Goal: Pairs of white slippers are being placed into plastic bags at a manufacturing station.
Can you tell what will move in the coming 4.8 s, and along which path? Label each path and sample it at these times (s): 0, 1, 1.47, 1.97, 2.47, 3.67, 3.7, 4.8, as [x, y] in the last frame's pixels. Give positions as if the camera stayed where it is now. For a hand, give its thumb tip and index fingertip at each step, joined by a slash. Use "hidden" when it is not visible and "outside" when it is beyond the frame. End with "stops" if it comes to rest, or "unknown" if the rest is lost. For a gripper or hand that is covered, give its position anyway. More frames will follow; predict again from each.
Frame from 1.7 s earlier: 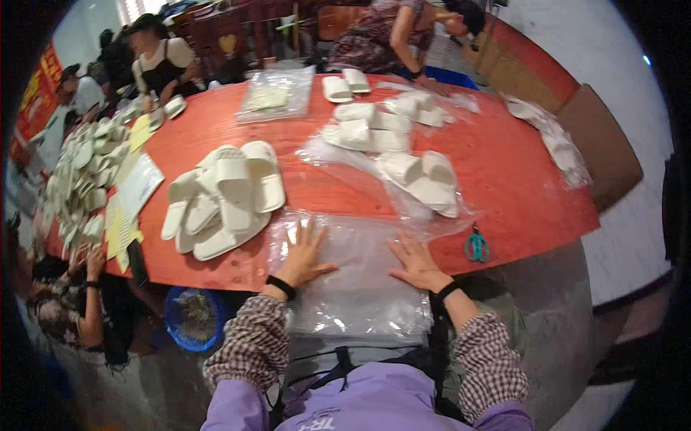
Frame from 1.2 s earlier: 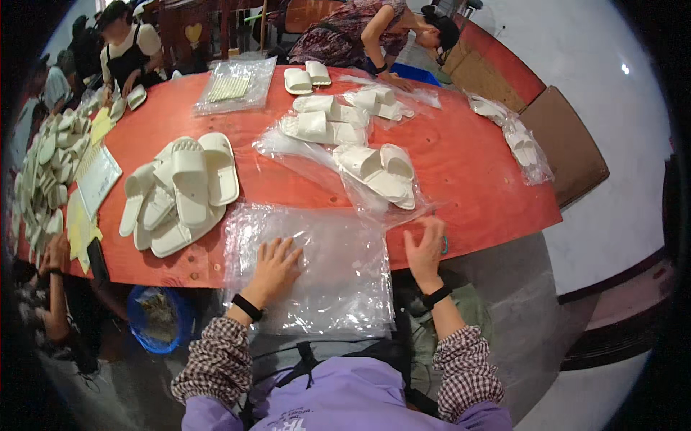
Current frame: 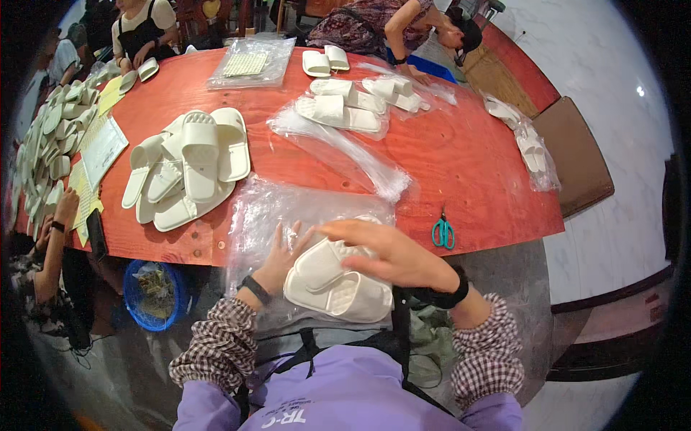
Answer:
pair of white slippers: [339, 280] [336, 261] [336, 263] [334, 261] [333, 261] [180, 127] [182, 128] [205, 105]
left hand: [311, 276]/[321, 246] [288, 263]/[295, 234] [232, 251]/[230, 240] [251, 253]/[257, 246] [306, 265]/[296, 264] [161, 155]/[157, 151] [164, 160]/[154, 156] [298, 261]/[301, 231]
right hand: [348, 254]/[327, 226] [387, 224]/[389, 225] [373, 235]/[380, 210] [365, 238]/[370, 213] [361, 240]/[369, 214] [349, 261]/[358, 221] [348, 261]/[357, 221] [344, 295]/[327, 259]

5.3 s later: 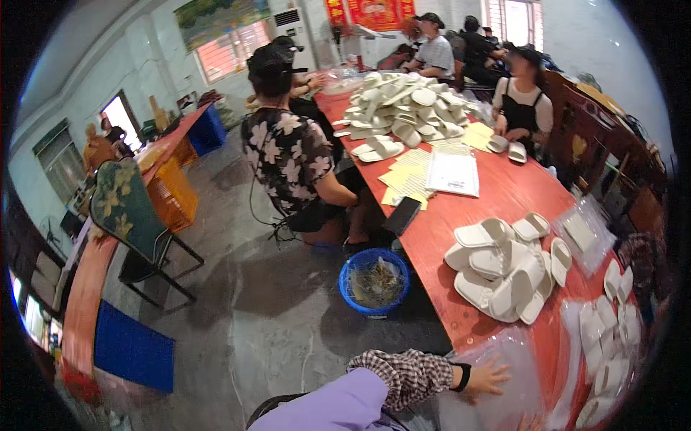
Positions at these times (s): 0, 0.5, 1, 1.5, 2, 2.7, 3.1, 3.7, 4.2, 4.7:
left hand: [473, 405]/[503, 393] [500, 391]/[519, 370] [482, 399]/[507, 380] [477, 398]/[502, 380] [477, 402]/[501, 382] [482, 403]/[506, 383] [480, 405]/[504, 384] [477, 409]/[504, 388] [477, 402]/[508, 380] [477, 401]/[508, 387]

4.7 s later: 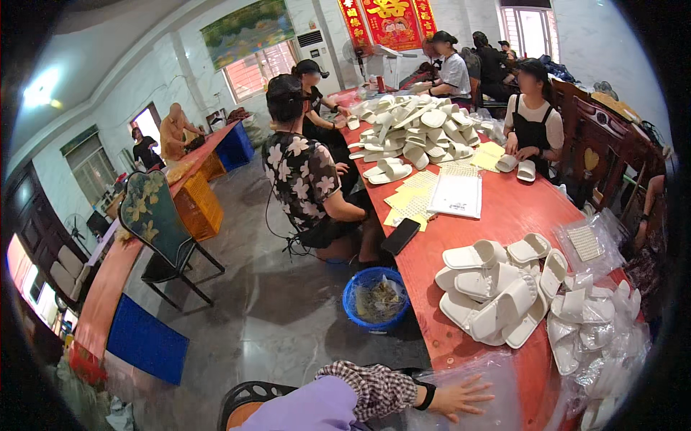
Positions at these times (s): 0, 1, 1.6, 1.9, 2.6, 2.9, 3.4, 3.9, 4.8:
pair of white slippers: hidden hidden hidden hidden outside outside [474, 429] [468, 429] [467, 430]
left hand: [454, 421]/[486, 410] [447, 425]/[476, 420] [446, 424]/[474, 419] [447, 425]/[474, 420] [453, 423]/[478, 416] [471, 412]/[488, 401] [492, 362]/[491, 373] [476, 369]/[492, 354] [430, 404]/[452, 419]

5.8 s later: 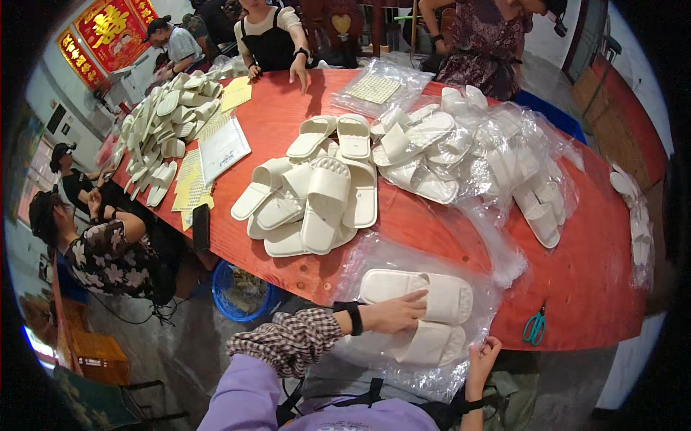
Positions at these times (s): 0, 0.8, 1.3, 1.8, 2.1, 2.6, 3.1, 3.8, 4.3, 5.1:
pair of white slippers: [419, 315] [326, 232] [323, 138] stops
pair of white slippers: [317, 203] [317, 203] [317, 203] [315, 206] [279, 194] [333, 251] [427, 320] [416, 318] [447, 322] [398, 297]
left hand: [406, 329]/[410, 325] [301, 244]/[321, 225] [290, 153]/[295, 145] [286, 206]/[289, 198] [253, 160]/[257, 156] [272, 164]/[295, 160] [405, 319]/[408, 315] [425, 317]/[432, 313] [466, 293]/[465, 292] [407, 292]/[409, 283]
right hand: [471, 347]/[486, 338] [485, 342]/[498, 330] [484, 342]/[497, 329] [486, 342]/[499, 327] [486, 340]/[497, 326] [484, 333]/[499, 319] [479, 334]/[496, 316] [490, 316]/[490, 305] [490, 303]/[490, 286] [475, 313]/[479, 294]

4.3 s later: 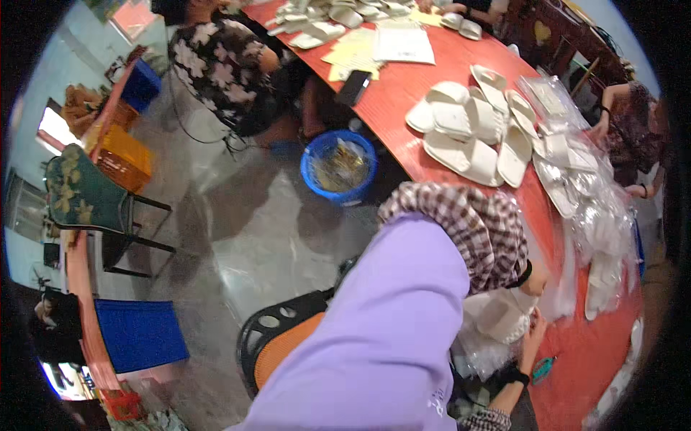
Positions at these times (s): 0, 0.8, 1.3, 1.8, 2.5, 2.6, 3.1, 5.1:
pair of white slippers: [502, 315] [493, 258] [487, 259] [486, 260] [487, 263] [488, 263] [486, 263] [480, 269]
teal-handled scissors: [543, 367] [543, 367] [543, 367] [542, 369] [501, 332] [492, 319] [493, 311] hidden
left hand: [539, 299]/[535, 298] [517, 260]/[517, 256] [489, 271]/[491, 267] [476, 277]/[479, 274] [480, 270]/[483, 268] [479, 269]/[483, 268] [478, 266]/[483, 265] [348, 172]/[350, 161]
right hand: [528, 328]/[537, 315] [521, 325]/[534, 311] [539, 325]/[549, 318] [539, 369]/[551, 368] [499, 337]/[496, 321] [492, 322]/[479, 312] [489, 313]/[481, 313] [550, 338]/[547, 339]

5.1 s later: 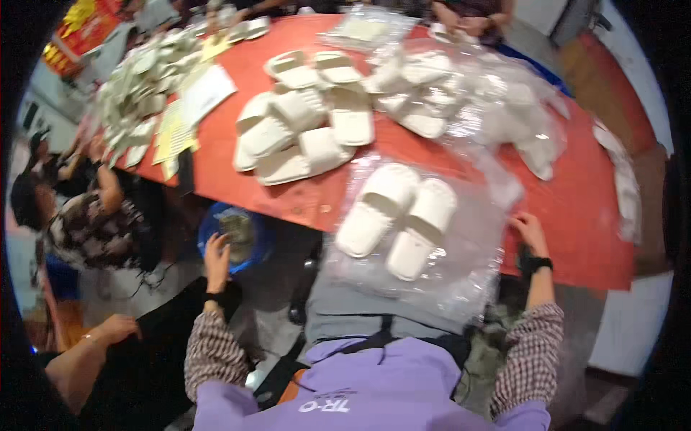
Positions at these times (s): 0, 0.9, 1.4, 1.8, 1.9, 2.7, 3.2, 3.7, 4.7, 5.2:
pair of white slippers: [398, 220] [385, 210] [401, 207] [393, 211] [400, 212] [409, 210] [404, 219] stops
left hand: [224, 247]/[219, 236] [401, 234]/[399, 212] [420, 231]/[411, 211] [400, 234]/[402, 212] [404, 234]/[410, 216] [389, 264]/[392, 255] [366, 294]/[369, 286] [384, 249]/[384, 242] [380, 240]/[377, 234] [388, 235]/[386, 229]
right hand: [514, 215]/[512, 218] [511, 238]/[512, 221] [455, 235]/[464, 202] [457, 239]/[461, 207] [461, 241]/[467, 208] [488, 282]/[485, 277] [429, 282]/[421, 274] [425, 245]/[419, 226] [431, 244]/[421, 224] [441, 177]/[439, 172]

